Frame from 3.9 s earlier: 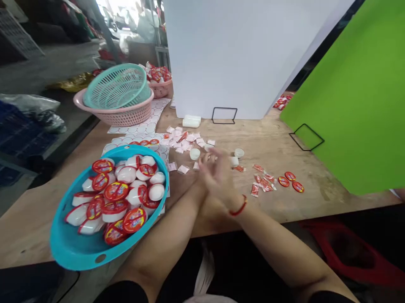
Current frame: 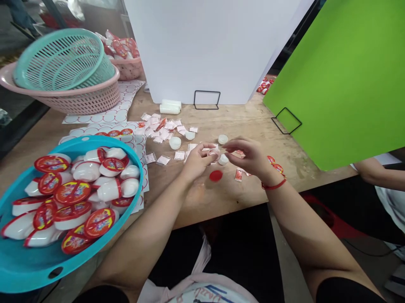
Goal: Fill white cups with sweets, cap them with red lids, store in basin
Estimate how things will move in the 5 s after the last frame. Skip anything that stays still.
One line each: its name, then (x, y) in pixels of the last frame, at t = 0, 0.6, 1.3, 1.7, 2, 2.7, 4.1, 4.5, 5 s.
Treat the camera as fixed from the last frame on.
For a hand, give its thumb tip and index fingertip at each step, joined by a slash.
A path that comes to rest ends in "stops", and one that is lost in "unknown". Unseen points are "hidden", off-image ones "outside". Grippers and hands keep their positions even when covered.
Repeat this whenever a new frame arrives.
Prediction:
white plastic cup: (214, 151) (210, 150) (219, 155) (225, 154) (223, 154) (219, 153) (124, 164) (124, 164) hidden
red oval lid: (216, 176) (216, 171) (220, 151) (224, 149) (222, 149) (219, 158) (123, 158) stops
left hand: (221, 155)/(215, 148) (212, 151)/(212, 142) (219, 157)/(220, 149) (222, 151)/(225, 144) (221, 156)/(226, 148) (226, 155)/(222, 153) unknown
right hand: (228, 153)/(224, 149) (215, 170)/(212, 166) (215, 163)/(212, 145) (214, 158)/(222, 155) (217, 151)/(229, 161) (224, 136)/(223, 158) (120, 145)/(108, 141) (211, 139)/(211, 132) (216, 154)/(219, 153)

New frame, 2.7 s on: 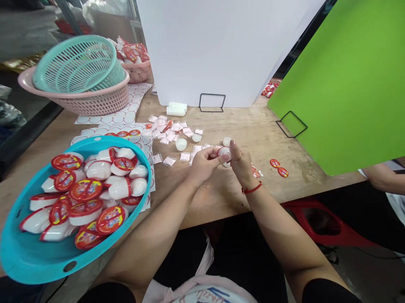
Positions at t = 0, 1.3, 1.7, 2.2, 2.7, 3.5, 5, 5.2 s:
white plastic cup: (225, 155) (133, 164) (133, 164) hidden hidden hidden hidden hidden
red oval lid: (225, 160) (132, 158) stops
red sweet packet: hidden hidden hidden hidden hidden (247, 162) (229, 163) (228, 162)
right hand: (231, 138)/(229, 160) (131, 145)/(120, 141) (216, 141)/(216, 134) (222, 156)/(224, 155) (217, 162)/(216, 162) (239, 171)/(239, 167) (273, 163)/(274, 159) (269, 160)/(270, 152)

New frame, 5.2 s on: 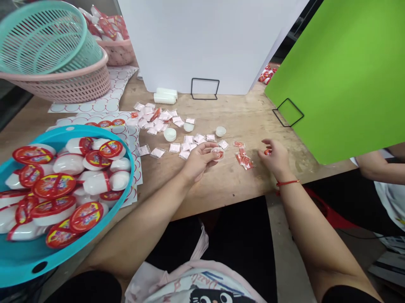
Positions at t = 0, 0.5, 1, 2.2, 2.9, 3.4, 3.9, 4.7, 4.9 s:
white plastic cup: (217, 152) (215, 153) (215, 155) (219, 149) (217, 149) (74, 167) hidden hidden hidden
red oval lid: (268, 151) (255, 144) (217, 152) (219, 145) (218, 154) (64, 167) hidden hidden hidden
left hand: (222, 155)/(216, 147) (221, 156)/(219, 148) (222, 158)/(223, 146) (225, 156)/(221, 147) (220, 147)/(210, 153) unknown
right hand: (262, 151)/(264, 143) (251, 149)/(253, 139) (218, 163)/(211, 148) (222, 147)/(220, 148) (225, 137)/(217, 149) (88, 168)/(85, 158) (143, 137)/(144, 122) (223, 130)/(223, 129) (220, 132)/(218, 135)

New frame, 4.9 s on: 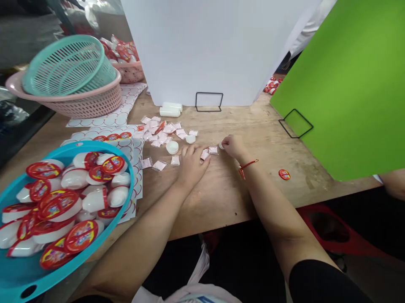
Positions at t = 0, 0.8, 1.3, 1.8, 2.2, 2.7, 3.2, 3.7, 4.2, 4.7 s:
white plastic cup: (222, 146) (227, 167) (224, 165) (224, 171) (225, 165) (228, 169) (224, 169) (221, 170) (218, 172) (218, 171)
red oval lid: (285, 174) (285, 174) (285, 174) (285, 174) (277, 169) (263, 161) (226, 162) (228, 165) (224, 168) (225, 166)
red sweet packet: hidden hidden (232, 159) (224, 167) (226, 163) (229, 167) hidden hidden hidden hidden
left hand: (210, 159)/(210, 149) (224, 167)/(223, 161) (220, 161)/(224, 158) (224, 169)/(228, 166) (219, 162)/(227, 164) (222, 164)/(230, 168) (221, 163)/(229, 163) (228, 170)/(227, 167) (221, 167)/(225, 164) (220, 166)/(222, 162)
right hand: (225, 145)/(223, 148) (241, 162)/(241, 159) (234, 164)/(234, 159) (225, 166)/(226, 166) (269, 166)/(271, 163) (253, 162)/(255, 153) (222, 179)/(221, 161) (222, 173)/(222, 163) (220, 177)/(220, 159) (219, 175)/(217, 157)

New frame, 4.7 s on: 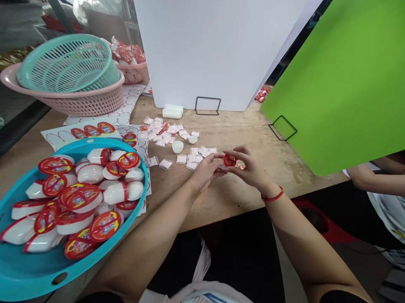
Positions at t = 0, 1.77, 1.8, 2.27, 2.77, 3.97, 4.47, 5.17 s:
white plastic cup: (224, 164) (203, 148) (202, 146) (193, 143) (201, 142) (193, 142) (197, 147) (196, 151)
red oval lid: (230, 160) (197, 144) (196, 142) (197, 141) (208, 131) (207, 135) (206, 137) (202, 146)
red sweet packet: hidden hidden hidden hidden hidden (194, 142) (197, 146) (196, 151)
left hand: (226, 160)/(226, 157) (201, 142)/(204, 149) (200, 142)/(203, 147) (192, 138)/(194, 143) (203, 142)/(201, 139) (197, 138)/(194, 140) (202, 141)/(194, 141) (198, 150)/(191, 143)
right hand: (226, 167)/(223, 153) (206, 148)/(206, 146) (205, 147)/(205, 145) (198, 142)/(198, 139) (212, 147)/(204, 134) (205, 139)/(204, 134) (203, 139)/(203, 135) (193, 160)/(190, 144)

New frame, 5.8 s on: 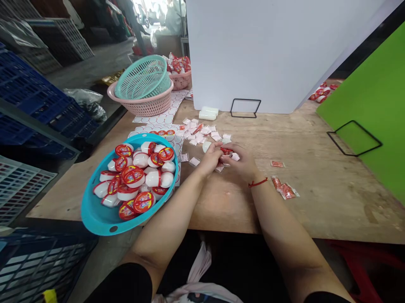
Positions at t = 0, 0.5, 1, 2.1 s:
white plastic cup: (225, 154) (230, 150) (230, 150) (230, 144)
red oval lid: (227, 151) (231, 144) (232, 145) (232, 140)
left hand: (225, 153)/(224, 144) (230, 147)/(229, 139) (229, 146)/(227, 141) (228, 144)/(224, 143)
right hand: (222, 157)/(220, 149) (227, 149)/(225, 141) (229, 148)/(226, 141) (226, 150)/(225, 140)

